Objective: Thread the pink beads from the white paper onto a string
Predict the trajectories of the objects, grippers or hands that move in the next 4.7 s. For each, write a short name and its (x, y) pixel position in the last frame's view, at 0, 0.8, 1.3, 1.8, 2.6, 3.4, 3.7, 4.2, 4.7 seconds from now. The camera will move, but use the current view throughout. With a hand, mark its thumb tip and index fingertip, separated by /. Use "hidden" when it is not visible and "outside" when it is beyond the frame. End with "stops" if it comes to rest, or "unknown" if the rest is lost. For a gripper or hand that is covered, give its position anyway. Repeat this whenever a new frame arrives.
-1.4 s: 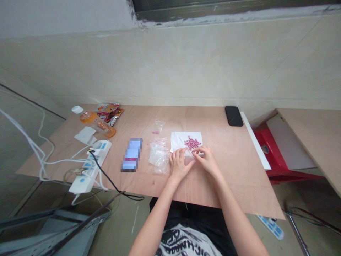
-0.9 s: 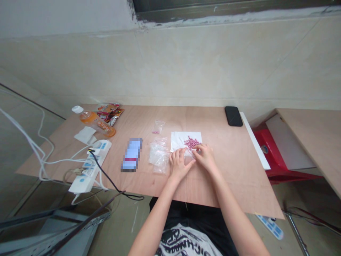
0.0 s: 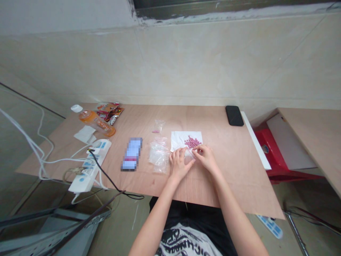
small clear zip bag with pink beads: (188, 154) (188, 154) (188, 154) (188, 154) (187, 154) (190, 164) (191, 164) (191, 165) (182, 139)
left hand: (193, 160)/(187, 148) (193, 161)/(187, 148) (193, 160)/(187, 148) (194, 160)/(187, 148) (191, 160)/(184, 147) (196, 157)/(194, 162) (193, 156)/(195, 159) (191, 158)/(193, 162) (178, 131)/(179, 135)
right hand: (193, 151)/(193, 151) (200, 149)/(200, 148) (199, 146)/(199, 146) (199, 148)/(198, 148) (193, 158)/(192, 155) (196, 156)/(196, 155) (198, 156)/(199, 155) (197, 157)/(197, 152) (205, 148)/(206, 141)

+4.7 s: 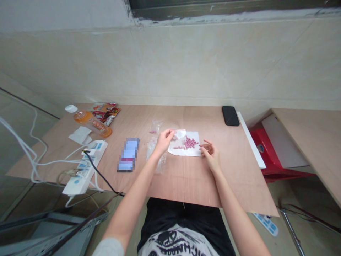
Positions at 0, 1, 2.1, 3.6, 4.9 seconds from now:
small clear zip bag with pink beads: (178, 139) (174, 123) hidden hidden hidden
small clear zip bag with pink beads: (155, 127) (156, 125) (174, 123) stops
left hand: (175, 131)/(176, 135) (158, 126)/(155, 120) (166, 128)/(164, 126) (185, 154)/(181, 144) (184, 154)/(180, 144)
right hand: (202, 148)/(203, 141) (199, 148)/(200, 148) (200, 148)/(201, 149) (196, 150)/(196, 150) (187, 149)/(185, 147)

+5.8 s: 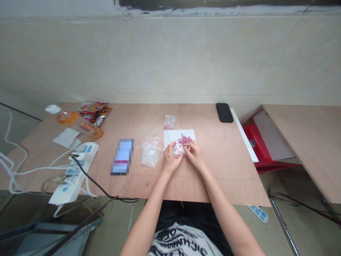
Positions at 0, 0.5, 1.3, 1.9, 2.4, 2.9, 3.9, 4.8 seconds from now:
right hand: (184, 148)/(183, 147) (182, 148)/(180, 147) (181, 147)/(180, 147) (185, 147)/(184, 146) (190, 150)/(189, 150) (182, 150)/(180, 150) (195, 142)/(194, 141) (190, 144)/(189, 143)

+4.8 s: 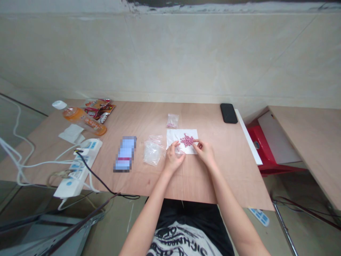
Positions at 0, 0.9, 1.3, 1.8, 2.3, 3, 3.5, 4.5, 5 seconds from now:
right hand: (193, 144)/(192, 143) (196, 143)/(196, 143) (187, 149)/(186, 148) (186, 150)/(184, 149) (193, 143)/(192, 142) (192, 144)/(191, 143) (185, 149)/(184, 149) (186, 146)/(188, 149) (187, 149)/(187, 150)

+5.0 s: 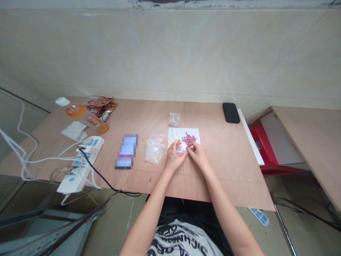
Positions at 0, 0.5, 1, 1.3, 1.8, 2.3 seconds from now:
right hand: (188, 148)/(188, 149) (188, 147)/(187, 147) (188, 147)/(187, 146) (196, 142)/(195, 140) (189, 140)/(187, 139) (190, 140)/(188, 140)

